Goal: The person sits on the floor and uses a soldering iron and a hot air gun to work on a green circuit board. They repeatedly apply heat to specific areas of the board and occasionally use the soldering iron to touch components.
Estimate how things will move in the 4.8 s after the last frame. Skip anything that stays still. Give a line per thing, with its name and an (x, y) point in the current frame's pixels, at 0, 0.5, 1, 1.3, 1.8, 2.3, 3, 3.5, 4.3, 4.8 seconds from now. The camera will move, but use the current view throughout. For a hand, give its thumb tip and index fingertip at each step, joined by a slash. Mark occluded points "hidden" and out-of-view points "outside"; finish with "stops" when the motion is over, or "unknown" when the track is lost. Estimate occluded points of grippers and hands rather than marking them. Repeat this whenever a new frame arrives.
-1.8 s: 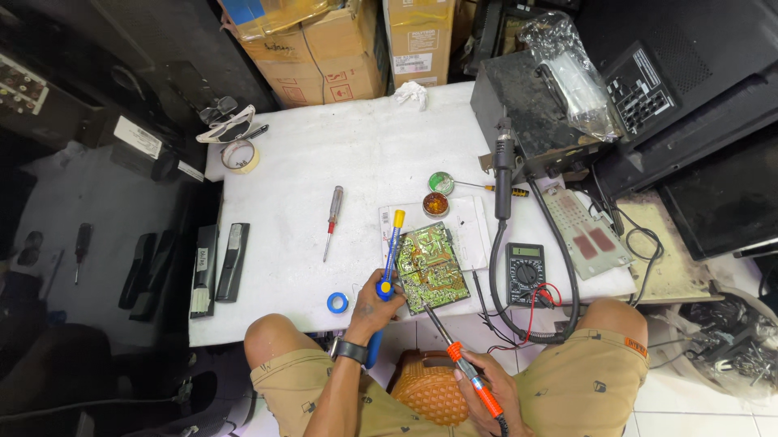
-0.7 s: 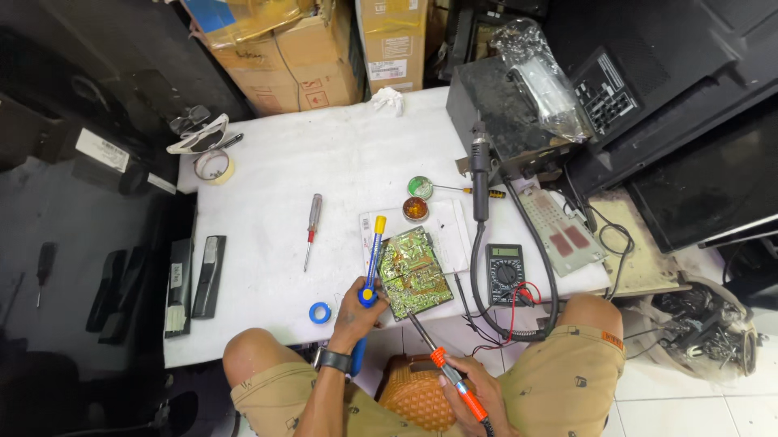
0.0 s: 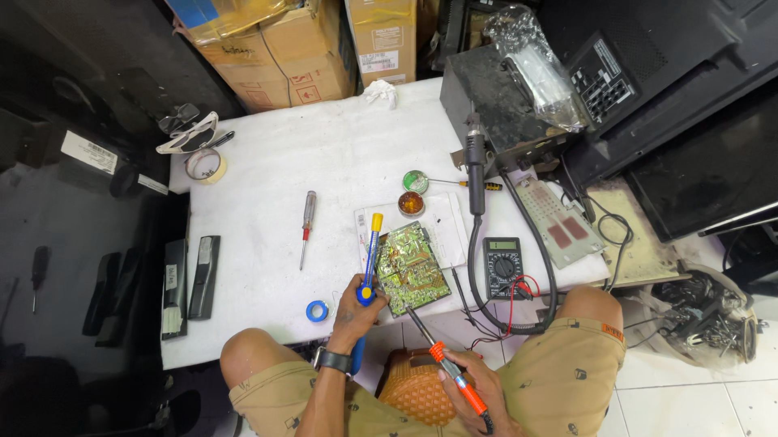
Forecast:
orange-handled soldering iron: (446, 362) (437, 364) (433, 358) (432, 357) (432, 357) (518, 317) (491, 347) (476, 349) (430, 362) (427, 362)
blue and yellow desoldering pump: (366, 294) (363, 294) (363, 293) (360, 291) (354, 291) (401, 363) (430, 396) (446, 397) (325, 286) (327, 290)
left hand: (385, 294)/(380, 286) (382, 296)/(379, 285) (382, 296)/(378, 285) (377, 290)/(377, 281) (369, 286)/(368, 279) (403, 373)/(414, 345) (453, 401)/(447, 381) (472, 389)/(472, 377) (332, 295)/(323, 267) (331, 298)/(325, 272)
right hand: (442, 374)/(444, 353) (434, 378)/(434, 355) (428, 371)/(429, 351) (426, 371)/(428, 349) (428, 371)/(428, 351) (511, 333)/(525, 308) (499, 360)/(489, 332) (477, 363)/(475, 337) (426, 374)/(424, 354) (422, 374)/(421, 354)

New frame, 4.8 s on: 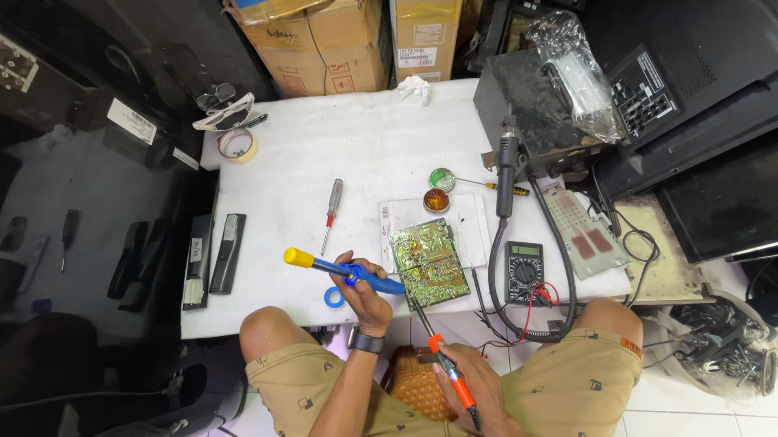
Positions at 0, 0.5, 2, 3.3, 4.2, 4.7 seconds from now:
blue and yellow desoldering pump: (354, 274) (354, 279) (353, 280) (351, 281) (344, 276) (380, 289)
left hand: (359, 282)/(352, 257) (360, 287)/(354, 262) (358, 290)/(354, 264) (357, 289)/(354, 264) (349, 283)/(343, 259) (395, 295)/(386, 283)

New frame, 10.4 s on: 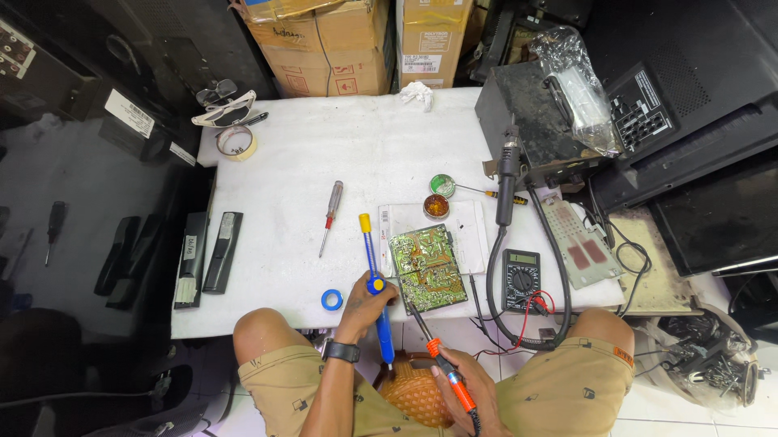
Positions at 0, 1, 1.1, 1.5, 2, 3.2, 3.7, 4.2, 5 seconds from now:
orange-handled soldering iron: (441, 358) (436, 368) (435, 368) (434, 367) (517, 355) (537, 337) (440, 365) stops
blue and yellow desoldering pump: (377, 285) (345, 292) (341, 293) (337, 297) (414, 344) (418, 364) (342, 295) (349, 301) (345, 302)
left hand: (395, 289)/(386, 285) (362, 287)/(341, 281) (359, 290)/(339, 283) (347, 291)/(335, 271) (431, 349)/(418, 334) (422, 371)/(422, 355) (356, 305)/(344, 279) (366, 315)/(353, 286) (362, 315)/(350, 286)
right hand: (437, 371)/(439, 349) (428, 379)/(431, 360) (428, 378)/(431, 361) (427, 378)/(431, 361) (505, 371)/(529, 347) (535, 347)/(542, 322) (433, 376)/(437, 357) stops

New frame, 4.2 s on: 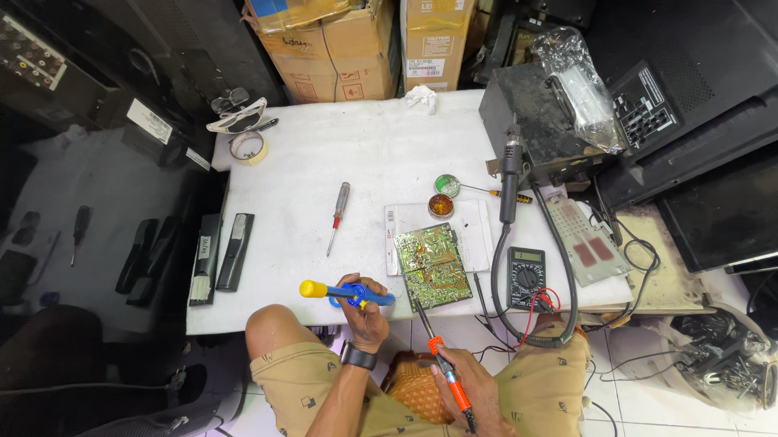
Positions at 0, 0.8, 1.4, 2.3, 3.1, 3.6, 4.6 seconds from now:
orange-handled soldering iron: (442, 357) (441, 358) (441, 358) (445, 357) (458, 359) (469, 355) (469, 355)
blue and yellow desoldering pump: (354, 294) (350, 294) (356, 281) (389, 292) stops
left hand: (370, 306)/(359, 280) (366, 306)/(355, 280) (368, 293)/(361, 264) (408, 303)/(405, 281) (409, 295)/(401, 285) (417, 299)/(410, 284) (408, 300)/(406, 289)
right hand: (435, 369)/(440, 350) (432, 368)/(437, 349) (433, 369)/(437, 350) (440, 369)/(445, 347) (452, 371)/(457, 351) (463, 367)/(471, 346) (463, 367)/(467, 348)

